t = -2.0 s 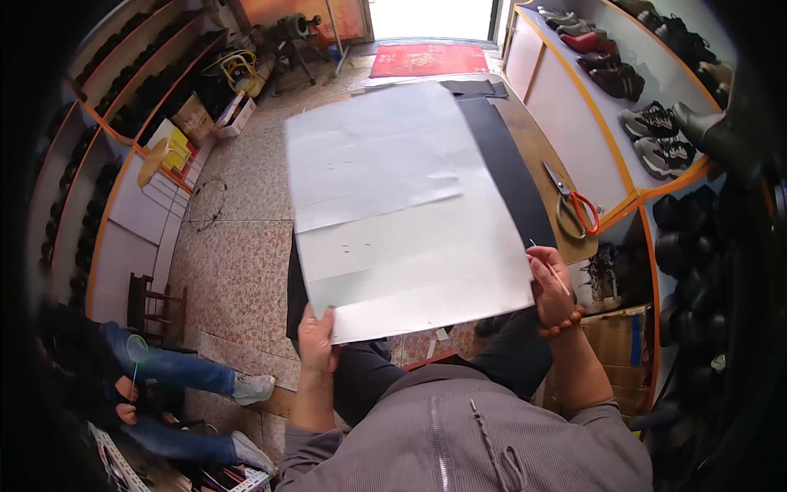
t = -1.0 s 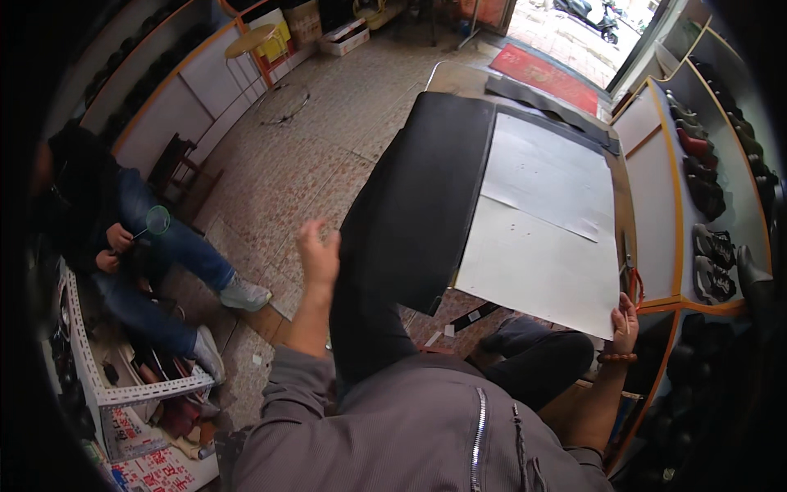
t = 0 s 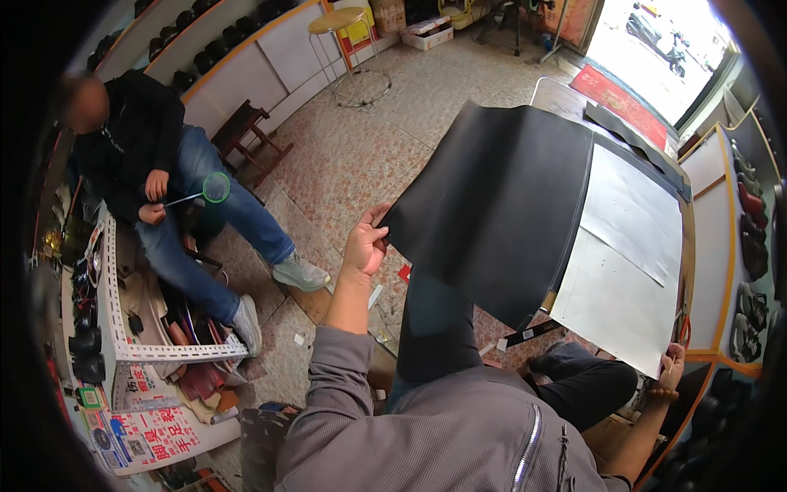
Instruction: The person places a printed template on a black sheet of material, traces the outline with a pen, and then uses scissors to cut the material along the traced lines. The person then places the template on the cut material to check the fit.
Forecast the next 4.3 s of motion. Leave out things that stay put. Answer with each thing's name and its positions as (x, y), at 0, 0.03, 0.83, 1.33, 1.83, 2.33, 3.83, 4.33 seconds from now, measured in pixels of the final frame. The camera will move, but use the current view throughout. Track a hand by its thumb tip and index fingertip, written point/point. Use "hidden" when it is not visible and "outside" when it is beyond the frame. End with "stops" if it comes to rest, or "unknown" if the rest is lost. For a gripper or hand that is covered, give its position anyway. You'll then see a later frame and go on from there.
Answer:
printed cardboard template with white back: (627, 256) (627, 255) (620, 258) (619, 259) (623, 260) (625, 253) (588, 231) (590, 234)
large black sheet of material: (516, 209) (519, 208) (522, 214) (606, 228) (606, 228) (606, 228) (606, 228) (705, 268)
red-handled scissors: (686, 325) (686, 325) (686, 325) (686, 325) (686, 325) (686, 325) (731, 322) (732, 330)
thin blue-tipped pen: hidden hidden (656, 368) (661, 365) (669, 364) (663, 350) hidden hidden
left hand: (385, 229)/(387, 204) (385, 230)/(387, 205) (372, 234)/(372, 212) (590, 370)/(601, 371) unknown
right hand: (663, 357)/(670, 346) (663, 357)/(670, 346) (658, 360)/(665, 347) (655, 355)/(662, 345) (660, 355)/(669, 347) (652, 344)/(660, 338) (726, 330)/(731, 328) (661, 287)/(668, 286)

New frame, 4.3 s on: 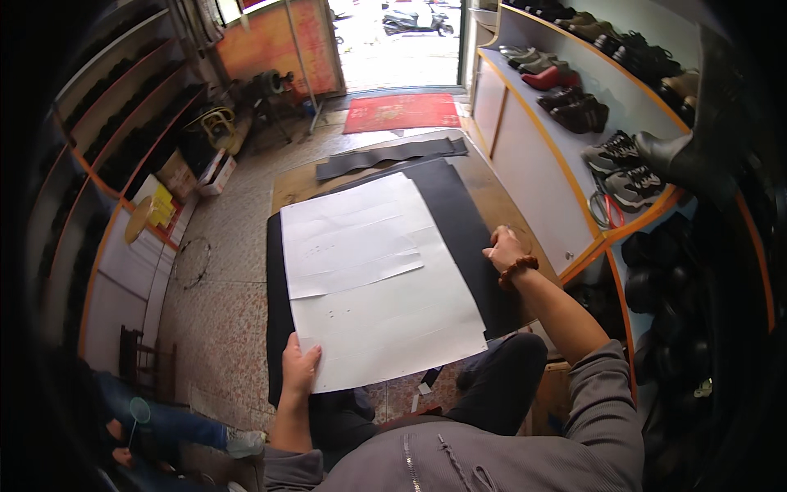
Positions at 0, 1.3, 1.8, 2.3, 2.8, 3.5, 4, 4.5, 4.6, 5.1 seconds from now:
printed cardboard template with white back: (371, 280) (403, 293) (384, 279) (388, 281) (365, 233) (348, 328) (359, 316) (355, 283) (352, 282) (350, 292)
large black sheet of material: (455, 234) (486, 247) (484, 244) (467, 237) stops
thin blue-tipped pen: hidden (519, 281) (482, 299) (478, 299) (498, 289) (470, 309) (467, 287) (441, 248) (434, 239) (412, 221)
left hand: (319, 347)/(314, 333) (289, 320)/(274, 313) (280, 272)/(271, 265) (310, 294)/(303, 288) (282, 265)/(283, 260) (261, 279)/(283, 273) (293, 326)/(287, 304) (287, 296)/(282, 274) (285, 300)/(280, 277) (283, 308)/(275, 284)
right hand: (487, 251)/(495, 242) (500, 288)/(508, 276) (465, 322)/(470, 300) (459, 323)/(467, 301) (474, 297)/(485, 274) (470, 308)/(465, 291) (442, 316)/(447, 291) (431, 266)/(434, 247) (426, 256)/(429, 237) (399, 237)/(405, 216)

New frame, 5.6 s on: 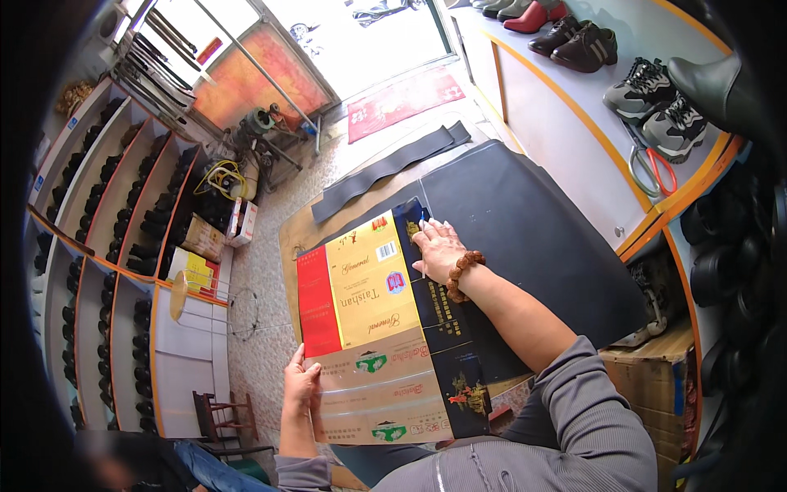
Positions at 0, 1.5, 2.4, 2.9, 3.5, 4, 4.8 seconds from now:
printed cardboard template with white back: (379, 336) (380, 315) (378, 315) (379, 315) (383, 311) stops
left hand: (319, 364)/(307, 341) (309, 288)/(302, 293) (301, 288)/(299, 295) (302, 287)/(300, 295) (307, 292)/(294, 294) (442, 428)/(441, 396) (434, 418)/(446, 407)
right hand: (416, 264)/(418, 237) (416, 250)/(425, 221) (413, 252)/(422, 223) (413, 251)/(423, 221) (412, 248)/(423, 215) (408, 240)/(416, 208) (405, 240)/(415, 206)

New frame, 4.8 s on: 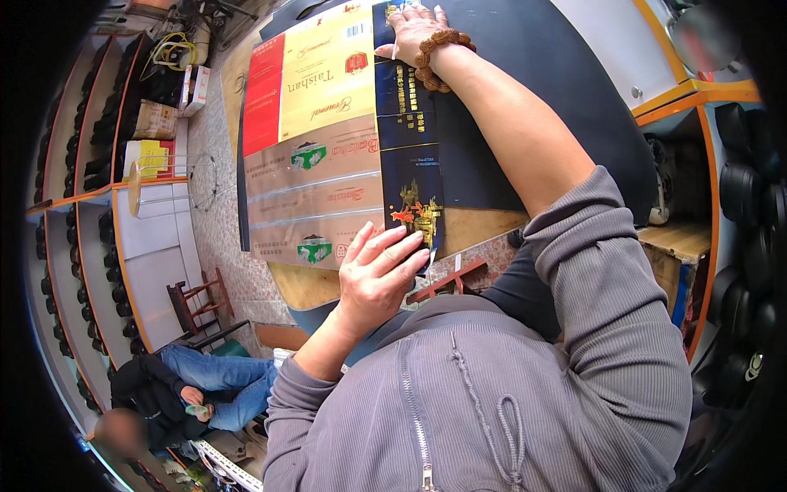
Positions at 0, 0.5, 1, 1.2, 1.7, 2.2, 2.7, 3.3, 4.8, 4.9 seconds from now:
left hand: (407, 270)/(423, 254) (408, 272)/(421, 253) (405, 272)/(418, 255) (404, 273)/(417, 255) (403, 272)/(415, 254) (400, 269)/(413, 255) (401, 273)/(414, 255) (401, 275)/(416, 255) (316, 197)/(276, 176) (352, 209)/(312, 169)

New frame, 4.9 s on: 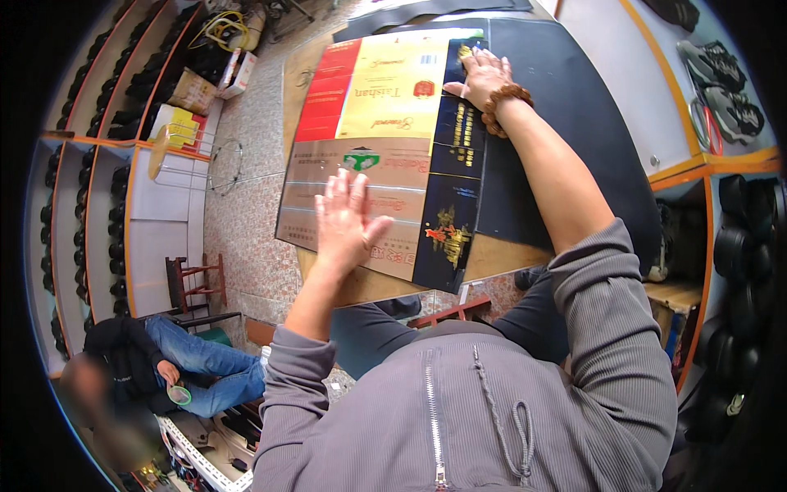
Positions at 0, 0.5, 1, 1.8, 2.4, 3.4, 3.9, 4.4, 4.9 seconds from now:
left hand: (392, 222)/(362, 177) (451, 265)/(445, 212) (447, 267)/(442, 218) (449, 263)/(445, 213) (452, 263)/(447, 212) (442, 297)/(448, 263) (380, 233)/(373, 210) (314, 198)/(282, 190) (312, 195)/(288, 194)

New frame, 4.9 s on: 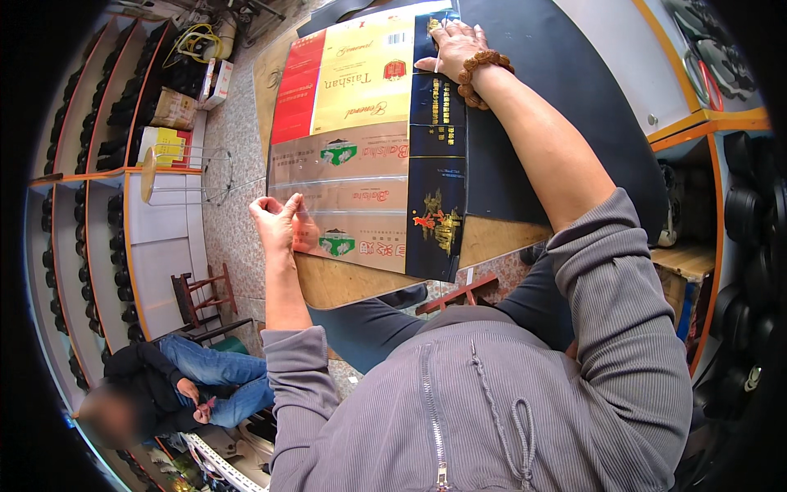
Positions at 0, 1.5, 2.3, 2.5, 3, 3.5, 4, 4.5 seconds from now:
printed cardboard template with white back: (366, 124) (363, 127) (352, 133) (347, 133) (350, 120) (365, 133) stops
thin blue-tipped pen: (439, 47) (439, 46) (456, 43) (459, 41) (464, 43) (453, 47) (448, 36) (442, 34)
left hand: (297, 195)/(274, 198) (456, 291)/(465, 243) (379, 181)/(343, 152) (362, 134)/(327, 121) (363, 63)/(336, 49) (359, 54)/(331, 42) (356, 59)/(327, 46) (364, 55)/(347, 39)
right hand: (416, 63)/(432, 29) (416, 69)/(435, 36) (433, 65)/(448, 33) (439, 64)/(453, 32) (445, 71)/(457, 36) (431, 78)/(449, 39) (425, 73)/(442, 33) (416, 71)/(435, 33)

